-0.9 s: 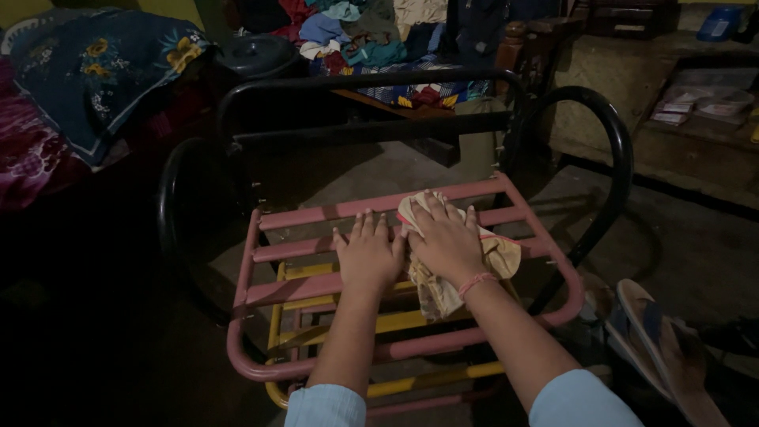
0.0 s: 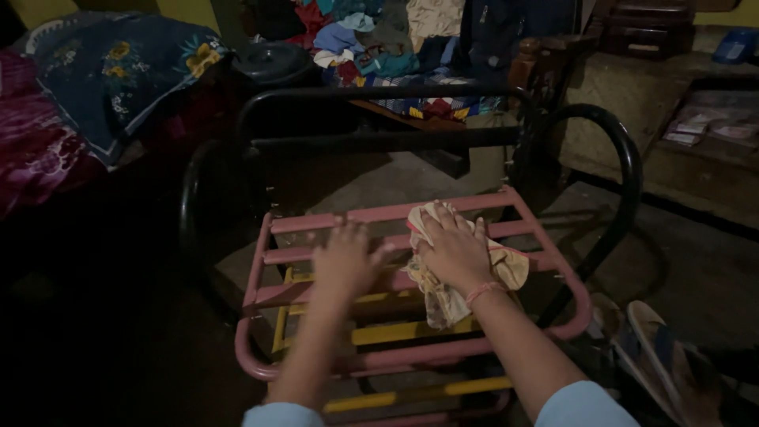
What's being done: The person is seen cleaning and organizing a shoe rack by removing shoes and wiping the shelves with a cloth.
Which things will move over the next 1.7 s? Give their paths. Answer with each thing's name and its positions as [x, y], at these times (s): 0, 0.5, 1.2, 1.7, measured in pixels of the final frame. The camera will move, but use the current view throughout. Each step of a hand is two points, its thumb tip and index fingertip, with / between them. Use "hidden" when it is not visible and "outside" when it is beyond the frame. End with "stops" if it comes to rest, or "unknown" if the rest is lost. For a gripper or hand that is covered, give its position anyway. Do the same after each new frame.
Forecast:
beige cleaning cloth: [461, 263] [386, 273] [436, 252] [381, 255]
left hand: [390, 245]/[364, 216] [318, 244]/[291, 230] [324, 245]/[298, 225] [334, 232]/[306, 213]
right hand: [420, 242]/[424, 212] [347, 255]/[352, 220] [395, 236]/[390, 207] [349, 233]/[344, 209]

